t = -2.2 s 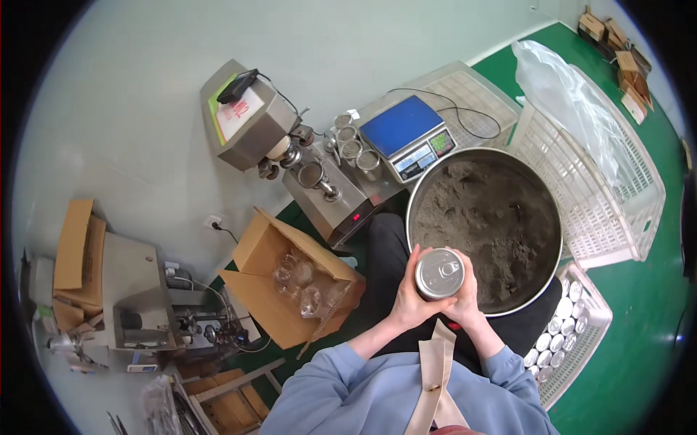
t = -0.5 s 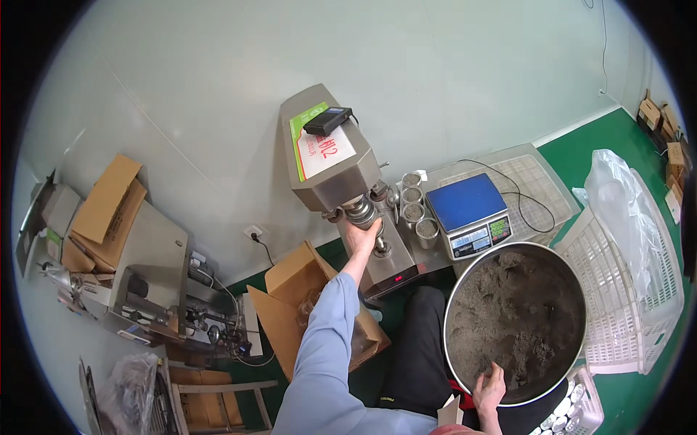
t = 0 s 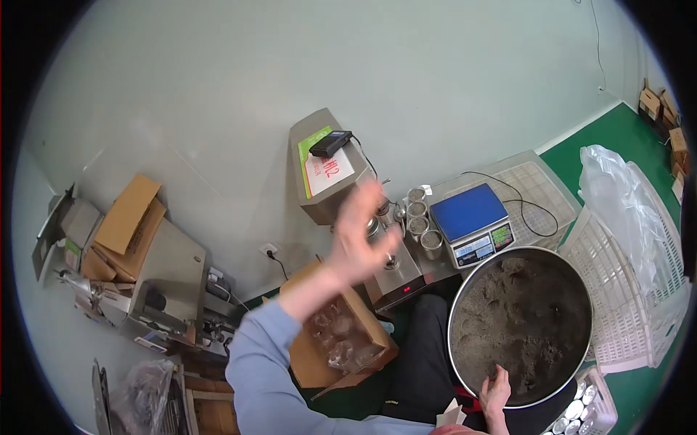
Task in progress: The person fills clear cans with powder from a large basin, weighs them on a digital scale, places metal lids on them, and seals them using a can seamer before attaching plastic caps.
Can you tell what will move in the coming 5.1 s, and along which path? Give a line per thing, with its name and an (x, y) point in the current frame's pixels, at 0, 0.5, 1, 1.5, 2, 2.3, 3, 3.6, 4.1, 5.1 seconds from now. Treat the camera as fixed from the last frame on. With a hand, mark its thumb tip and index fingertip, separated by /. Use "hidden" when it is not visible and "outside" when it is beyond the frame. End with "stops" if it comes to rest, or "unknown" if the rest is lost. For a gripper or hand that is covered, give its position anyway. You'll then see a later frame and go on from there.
clear plastic cap: hidden hidden hidden hidden hidden hidden hidden (332, 310) (398, 338) (473, 370)
left hand: (395, 233)/(379, 189) (341, 147)/(308, 127) (382, 232)/(374, 210) (335, 338)/(333, 338) (344, 339)/(338, 335) (345, 334)/(344, 335) (334, 329)/(330, 328) (340, 313)/(345, 312) (407, 342)/(417, 341) (477, 378)/(484, 381)
right hand: (488, 381)/(498, 367) (490, 380)/(499, 367) (494, 378)/(493, 375) (489, 377)/(491, 371) (488, 378)/(490, 373) (489, 374)/(490, 373) (514, 363)/(492, 355) (444, 399)/(460, 375) (520, 426)/(536, 409) (467, 396)/(500, 361)

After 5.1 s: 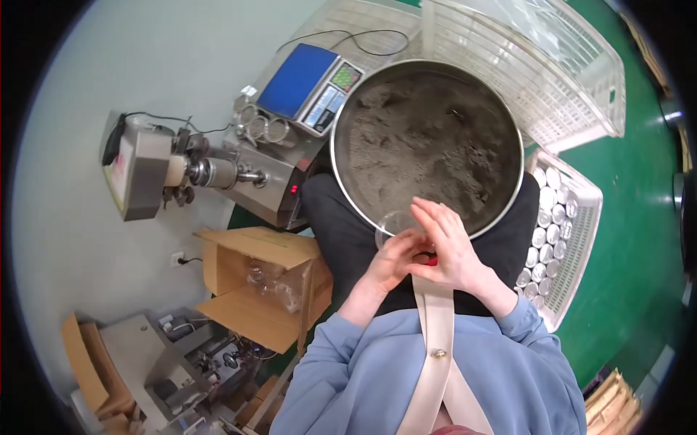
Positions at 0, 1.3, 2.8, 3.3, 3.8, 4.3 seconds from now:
clear can of powder with metal lid: (220, 173) (216, 176) (449, 253) (454, 268) (468, 259) (488, 244)
clear plastic cap: (399, 232) (445, 221) (482, 237) (467, 264) (488, 254) (514, 241)
left hand: (412, 234)/(424, 232) (227, 168)/(203, 182) (427, 236)/(439, 224) (433, 239)/(452, 233) (458, 237)/(466, 228) (493, 236)/(487, 223)
right hand: (413, 265)/(418, 207) (439, 244)/(449, 199) (471, 243)/(473, 219) (475, 271)/(484, 244) (496, 257)/(507, 223) (517, 244)/(517, 222)

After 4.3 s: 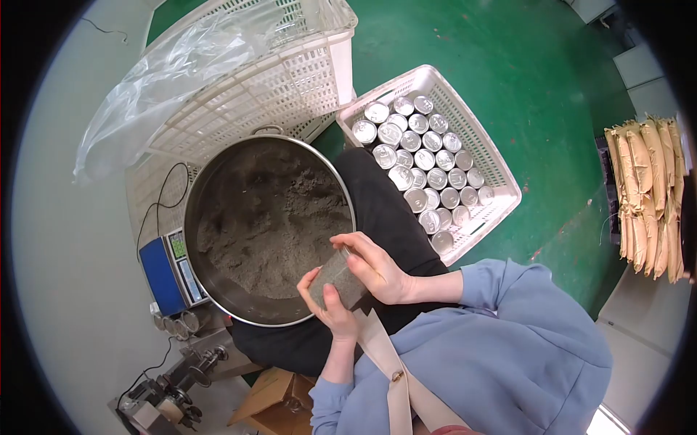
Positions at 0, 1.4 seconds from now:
clear can of powder with metal lid: (339, 283) (403, 155)
left hand: (324, 286)/(320, 270) (187, 316)/(180, 315)
right hand: (351, 265)/(338, 242) (398, 151)/(403, 134)

